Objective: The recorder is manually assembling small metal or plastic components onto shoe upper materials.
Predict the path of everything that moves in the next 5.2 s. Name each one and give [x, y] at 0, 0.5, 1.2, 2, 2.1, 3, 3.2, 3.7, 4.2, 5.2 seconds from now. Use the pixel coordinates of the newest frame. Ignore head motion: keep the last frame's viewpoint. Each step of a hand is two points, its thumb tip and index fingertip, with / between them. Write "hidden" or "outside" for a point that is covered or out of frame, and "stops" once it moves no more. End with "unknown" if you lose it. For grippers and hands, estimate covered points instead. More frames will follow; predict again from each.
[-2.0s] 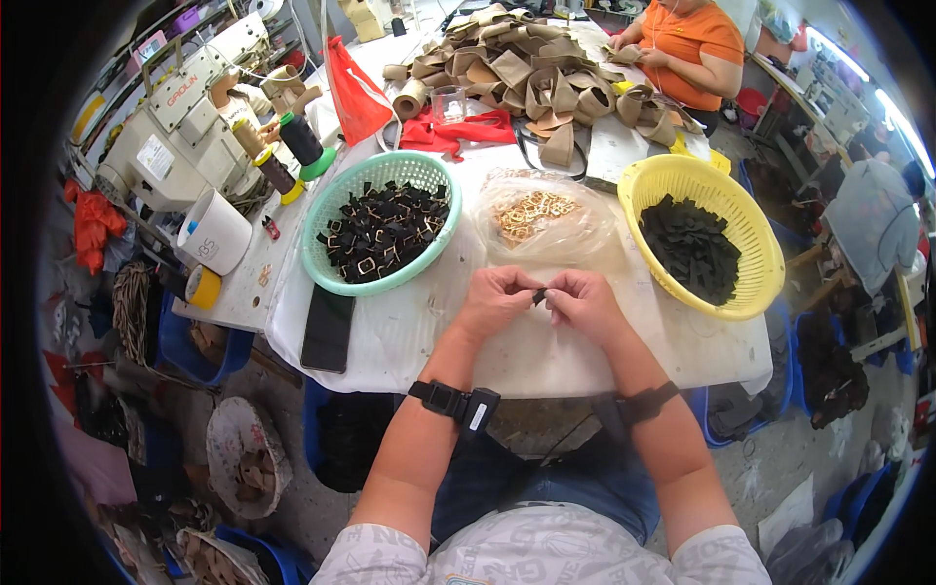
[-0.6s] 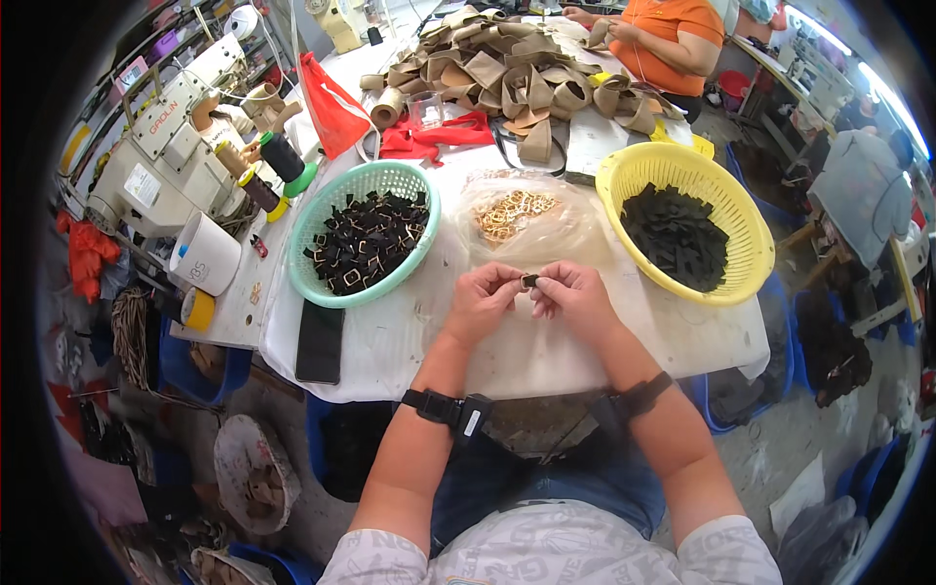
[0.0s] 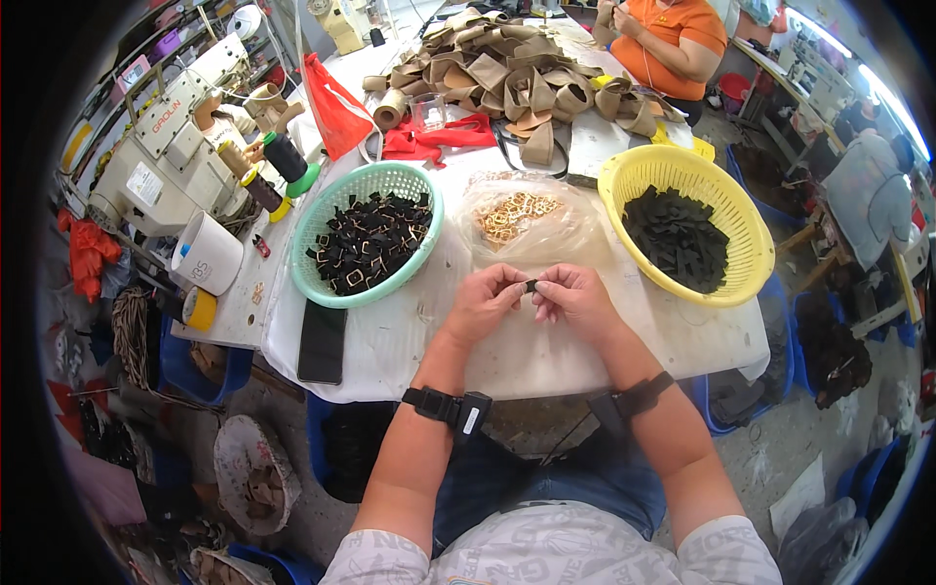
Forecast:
left hand: [524, 287]/[527, 283] [522, 287]/[525, 281] [532, 296]/[529, 295] [536, 295]/[533, 302] [537, 297]/[533, 304] [536, 296]/[534, 302] [537, 296]/[534, 302] [540, 301]/[537, 305] [536, 296]/[536, 304] [533, 304]/[529, 313]

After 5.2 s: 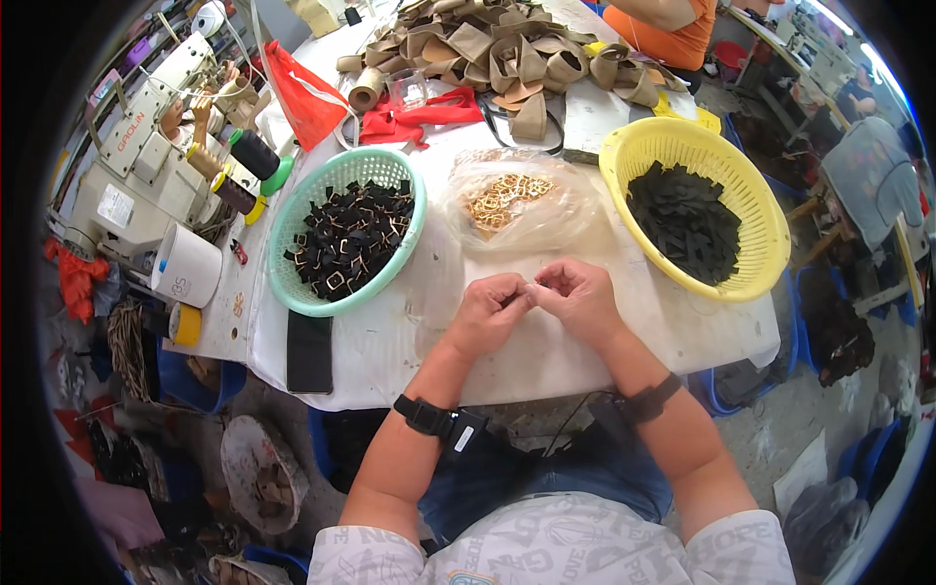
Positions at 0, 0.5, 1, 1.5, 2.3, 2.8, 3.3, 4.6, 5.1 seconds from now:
left hand: [530, 297]/[526, 307] [526, 296]/[520, 306] [525, 293]/[523, 299] [521, 290]/[523, 298] [517, 286]/[521, 299] [518, 292]/[519, 295] [519, 292]/[519, 286] stops
right hand: [529, 288]/[536, 283] [527, 301]/[525, 281] [539, 281]/[536, 280] [536, 287]/[534, 284] [535, 279]/[527, 278] [537, 287]/[529, 283] [526, 302]/[525, 275] [536, 279]/[530, 266] [548, 260]/[548, 270]

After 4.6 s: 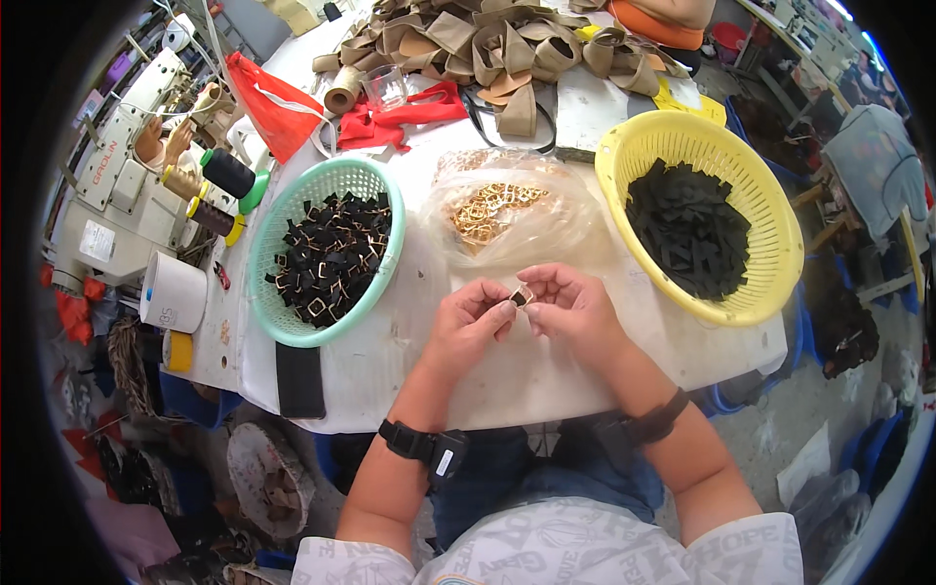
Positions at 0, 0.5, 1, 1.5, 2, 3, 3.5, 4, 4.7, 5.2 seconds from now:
black strap with gold buckle: [521, 297] [530, 289] [519, 293] [524, 297] [448, 272] hidden hidden hidden hidden hidden
short black strap: hidden hidden hidden hidden hidden hidden hidden [564, 311] [567, 307] [588, 280]
handful of gold buckles: hidden hidden hidden hidden hidden hidden hidden hidden [546, 338] [556, 404]
left hand: [511, 304]/[512, 303] [512, 308]/[512, 305] [512, 299]/[516, 295] [517, 302]/[516, 302] [435, 276]/[435, 273] [488, 307]/[486, 301] [484, 263]/[485, 262] [509, 193]/[501, 191] [528, 285]/[532, 274] [503, 270]/[511, 260]
right hand: [528, 299]/[521, 283] [542, 275]/[541, 285] [547, 269]/[537, 290] [533, 288]/[530, 294] [542, 272]/[537, 283] [718, 236]/[718, 219] [726, 228]/[727, 223] [572, 324]/[582, 323] [574, 316]/[582, 313] [589, 294]/[595, 287]

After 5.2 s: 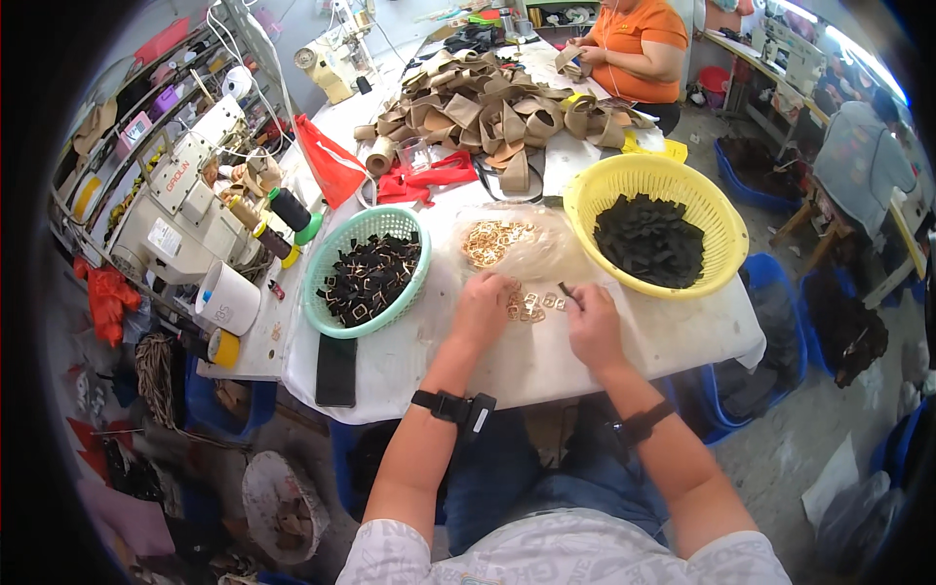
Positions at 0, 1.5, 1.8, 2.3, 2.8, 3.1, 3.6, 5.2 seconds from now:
short black strap: [569, 292] [573, 288] [576, 286] [540, 300] [531, 302] [534, 305] [535, 301] [532, 314]
left hand: [504, 291]/[510, 283] [518, 325]/[515, 320] [550, 334]/[549, 324] [501, 318]/[502, 318] [505, 318]/[507, 320] [507, 323]/[511, 318] [506, 322]/[508, 312] [518, 327]/[522, 330]
right hand: [571, 304]/[574, 297] [576, 297]/[576, 297] [580, 295]/[580, 289] [547, 316]/[544, 307] [524, 332]/[525, 317] [523, 331]/[526, 319] [524, 332]/[527, 319] [537, 331]/[537, 327]

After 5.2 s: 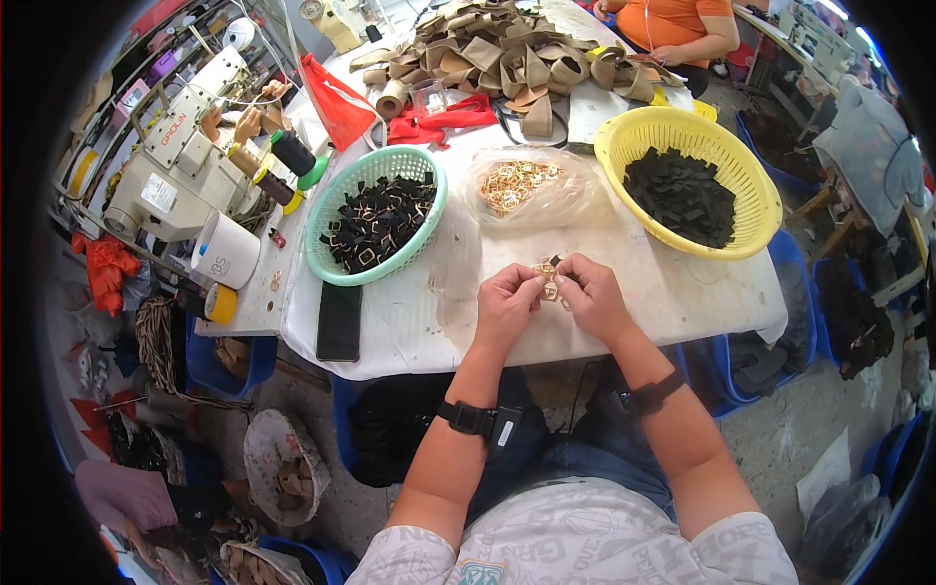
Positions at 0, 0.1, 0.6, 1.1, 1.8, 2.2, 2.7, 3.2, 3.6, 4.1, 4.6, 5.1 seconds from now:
short black strap: [556, 263] [555, 263] [551, 267] [556, 275] [559, 276] [560, 279] [558, 282] [559, 283] [549, 270] stops
left hand: [540, 277]/[544, 281] [540, 276]/[543, 281] [537, 269]/[540, 273] [546, 277]/[546, 276] [532, 274]/[534, 275] [533, 276]/[535, 276] [533, 278]/[536, 278] [537, 279]/[538, 276] [530, 271]/[531, 262] [531, 271]/[533, 266] [531, 271]/[531, 267] [539, 274]/[539, 270]

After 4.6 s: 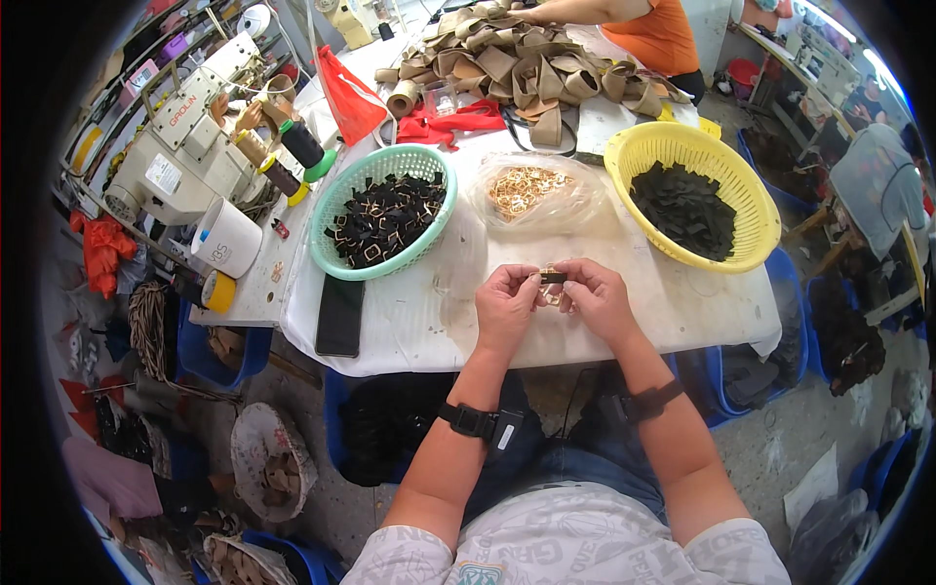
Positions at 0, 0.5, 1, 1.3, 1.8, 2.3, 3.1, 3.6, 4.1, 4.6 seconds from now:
square gold buckle: [543, 276] [548, 278] [550, 278] [552, 282] [558, 285] stops
left hand: [536, 275]/[536, 272] [544, 279]/[544, 275] [529, 273]/[544, 263] [556, 292]/[557, 269] [558, 298]/[561, 274] [561, 303]/[564, 280] stops
right hand: [570, 285]/[556, 270] [560, 284]/[552, 276] [565, 279]/[561, 278] [564, 281]/[559, 280] [570, 283]/[566, 284] [573, 287]/[571, 289] [571, 292]/[571, 295] stops

